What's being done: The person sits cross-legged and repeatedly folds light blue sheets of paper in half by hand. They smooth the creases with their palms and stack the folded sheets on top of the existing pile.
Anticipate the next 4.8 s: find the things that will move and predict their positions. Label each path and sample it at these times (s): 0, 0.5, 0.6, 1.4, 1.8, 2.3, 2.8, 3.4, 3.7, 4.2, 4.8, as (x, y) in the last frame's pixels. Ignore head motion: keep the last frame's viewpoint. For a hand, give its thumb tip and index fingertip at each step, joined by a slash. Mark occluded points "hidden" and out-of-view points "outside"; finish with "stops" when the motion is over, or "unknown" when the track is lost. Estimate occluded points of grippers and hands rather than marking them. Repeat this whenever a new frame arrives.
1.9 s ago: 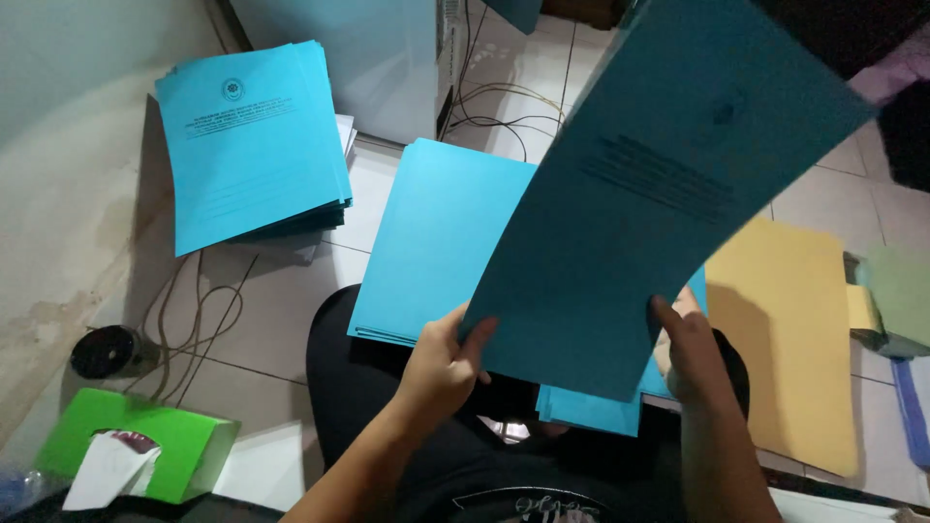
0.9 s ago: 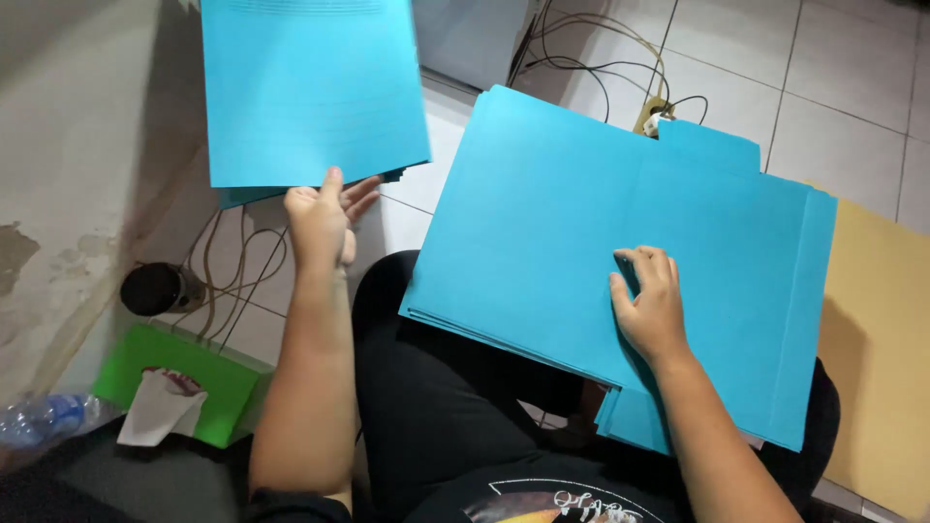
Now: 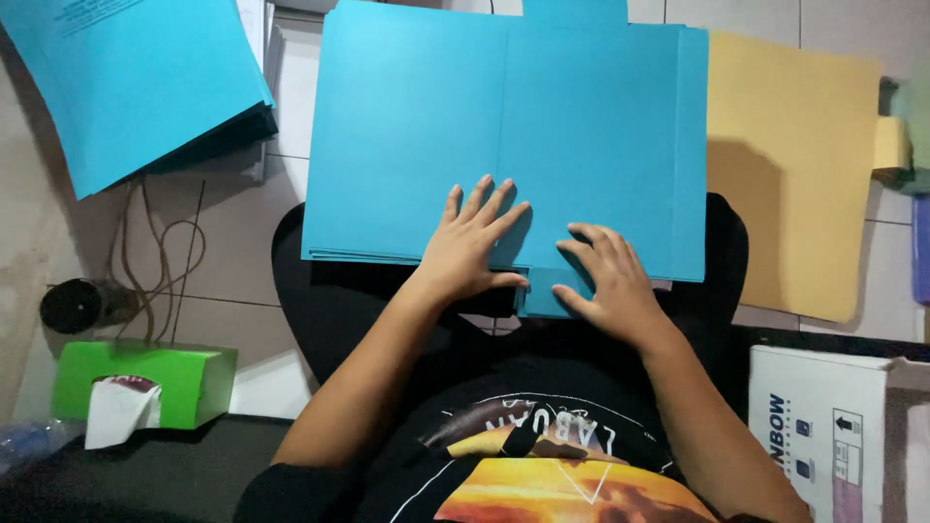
light blue paper folder: (504, 142) (512, 140) (511, 140) (504, 140) (506, 139) (501, 143) (494, 138) (402, 141) stops
left hand: (525, 287)/(528, 204) (531, 292)/(530, 196) (529, 291)/(528, 196) (527, 237)/(521, 188) (539, 244)/(522, 188) (552, 273)/(562, 234) (542, 242)/(565, 225) (456, 258)/(471, 224) (476, 263)/(489, 224) (517, 273)/(549, 235) (516, 271)/(545, 234)
right hand: (557, 290)/(559, 246) (577, 329)/(568, 266) (573, 328)/(564, 269) (576, 225)/(602, 181) (540, 224)/(550, 176) (582, 241)/(595, 198) (618, 258)/(577, 214) (564, 248)/(572, 208) (576, 258)/(620, 193) (566, 225)/(553, 184) (544, 182)/(555, 134)

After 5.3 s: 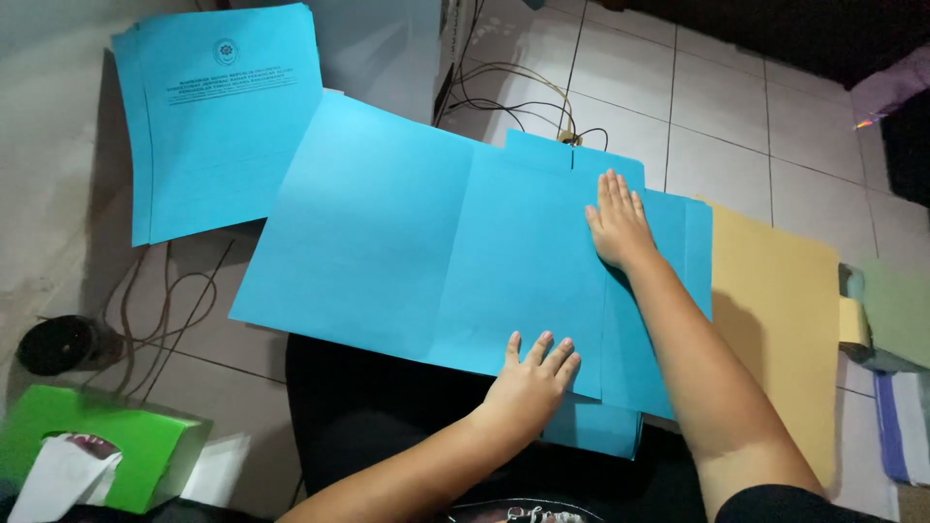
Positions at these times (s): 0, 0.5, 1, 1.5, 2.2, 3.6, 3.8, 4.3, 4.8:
light blue paper folder: (450, 250) (454, 250) (456, 250) (459, 249) (632, 342) (549, 287) (542, 285) stops
left hand: (554, 388)/(576, 354) (556, 388)/(577, 355) (555, 388)/(577, 355) (561, 373)/(597, 349) (510, 381)/(535, 374) (541, 259)/(526, 221) (523, 246)/(516, 213) (497, 237)/(464, 205) (496, 238)/(467, 206)
right hand: (588, 206)/(603, 175) (589, 290)/(599, 248) (592, 217)/(610, 183) (652, 351)/(633, 318) (782, 360)/(740, 340) (545, 276)/(550, 237) (526, 251)/(523, 216) (596, 239)/(633, 217) (502, 242)/(512, 205)

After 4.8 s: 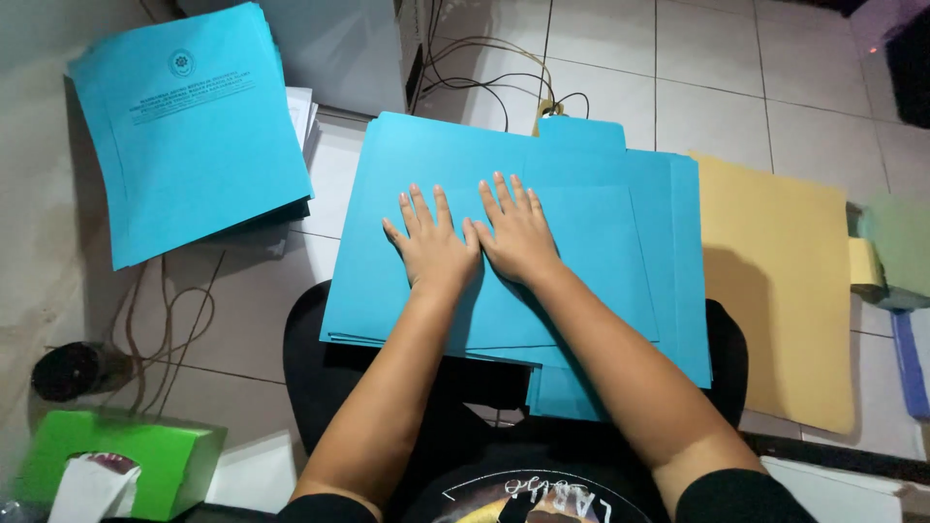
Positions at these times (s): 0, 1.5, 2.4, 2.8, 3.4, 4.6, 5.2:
light blue paper folder: (520, 266) (538, 263) (543, 289) (609, 195) (304, 140) (197, 150) (197, 150)
light blue paper folder: (509, 157) (509, 157) (509, 157) (509, 157) (509, 157) (509, 157) (536, 243)
left hand: (468, 222)/(437, 193) (457, 216)/(444, 190) (439, 374)/(472, 335) (415, 370)/(434, 359) (326, 275)/(337, 293) (548, 386)/(562, 302) (552, 385)/(561, 305)
right hand: (476, 226)/(484, 187) (598, 304)/(634, 266) (701, 281)/(673, 275) (613, 298)/(618, 249) (441, 220)/(420, 203) (593, 392)/(593, 348) (612, 379)/(606, 365)

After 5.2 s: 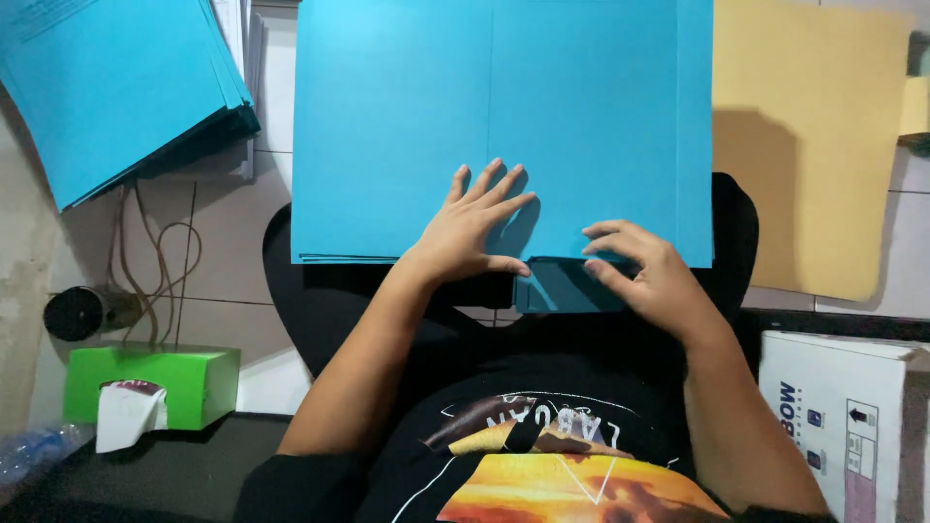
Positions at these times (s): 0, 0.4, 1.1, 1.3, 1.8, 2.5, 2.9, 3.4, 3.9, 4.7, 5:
light blue paper folder: (494, 123) (492, 125) (492, 127) (493, 126) (491, 127) (404, 123) (391, 122) (387, 121) (397, 121) (389, 128) (489, 177)
left hand: (528, 281)/(535, 194) (531, 281)/(532, 195) (537, 242)/(547, 203) (535, 236)/(546, 208) (557, 258)/(538, 223) (455, 231)/(461, 195) (481, 250)/(503, 219) (511, 259)/(549, 220) (508, 256)/(551, 219) (530, 241)/(555, 207) (537, 336)/(594, 336)
right hand: (587, 269)/(582, 255) (596, 261)/(607, 266) (576, 215)/(604, 163) (560, 210)/(584, 157) (572, 224)/(587, 174) (505, 242)/(492, 197) (587, 237)/(633, 171) (560, 221)/(543, 177) (542, 58)/(560, 11) (643, 169)/(636, 134) (697, 196)/(690, 173)

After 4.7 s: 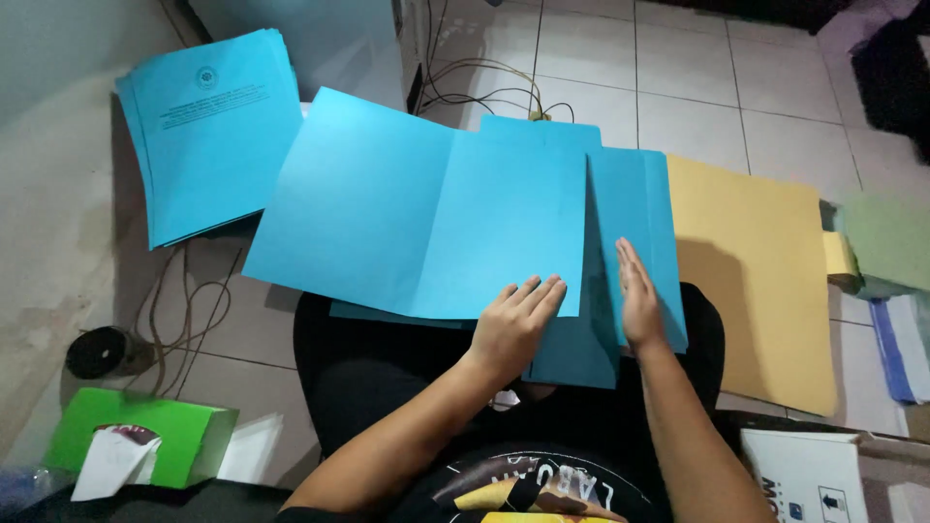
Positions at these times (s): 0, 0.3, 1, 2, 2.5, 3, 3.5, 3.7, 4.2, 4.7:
light blue paper folder: (436, 218) (511, 260) (513, 244) (513, 248) (509, 250) (509, 248) (507, 247) (513, 249) (510, 247) (506, 273)
left hand: (541, 312)/(564, 282) (553, 372)/(600, 371) (418, 193)/(408, 188) (485, 220)/(468, 191) (457, 214)/(418, 191) (478, 207)/(453, 182) (489, 206)/(452, 180) (482, 202)/(454, 178) (455, 203)/(432, 179) (451, 243)/(414, 221)
right hand: (629, 266)/(623, 241) (672, 288)/(665, 273) (602, 243)/(627, 217) (490, 229)/(486, 201) (553, 199)/(580, 178) (549, 213)/(573, 186) (552, 199)/(585, 174) (486, 201)/(508, 171) (573, 228)/(599, 201) (598, 302)/(618, 282)

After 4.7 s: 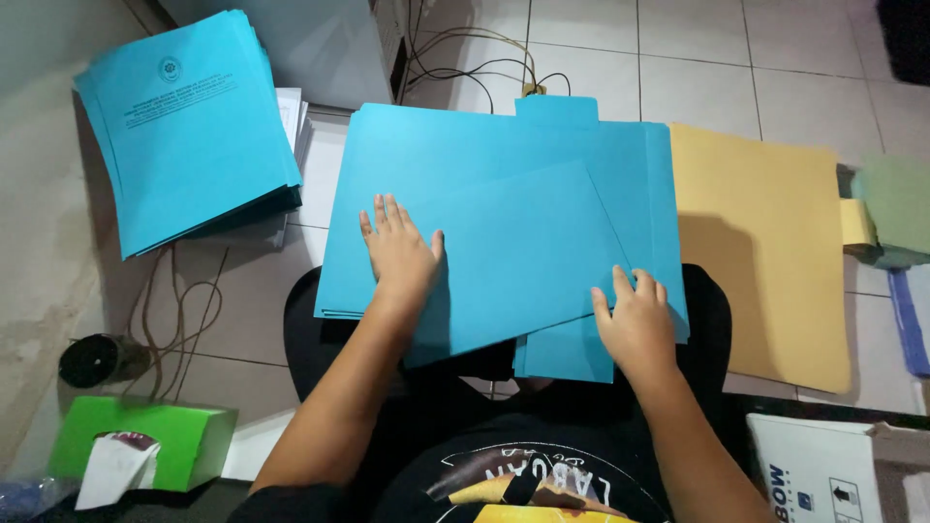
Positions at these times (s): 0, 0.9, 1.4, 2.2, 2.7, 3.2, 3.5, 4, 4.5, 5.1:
light blue paper folder: (501, 261) (569, 155) (390, 117) (192, 139) stops
light blue paper folder: (494, 148) (494, 148) (494, 148) (494, 148) (494, 148) (501, 213) (503, 215) (501, 214) (507, 203) (414, 215)
left hand: (440, 235)/(400, 212) (408, 285)/(418, 259) (380, 280)/(389, 275) (268, 210)/(282, 213) (529, 347)/(542, 287) (538, 314)/(541, 280) (540, 317)/(549, 277) (542, 337)/(545, 284) (543, 288)/(548, 288) (456, 321)/(476, 291)
right hand: (597, 292)/(619, 269) (582, 273)/(589, 228) (457, 203)/(461, 169) (509, 283)/(508, 268) (564, 386)/(564, 318) (600, 301)/(601, 308) (543, 304)/(544, 265) (539, 306)/(564, 256) (574, 307)/(552, 267) (575, 294)/(597, 255)

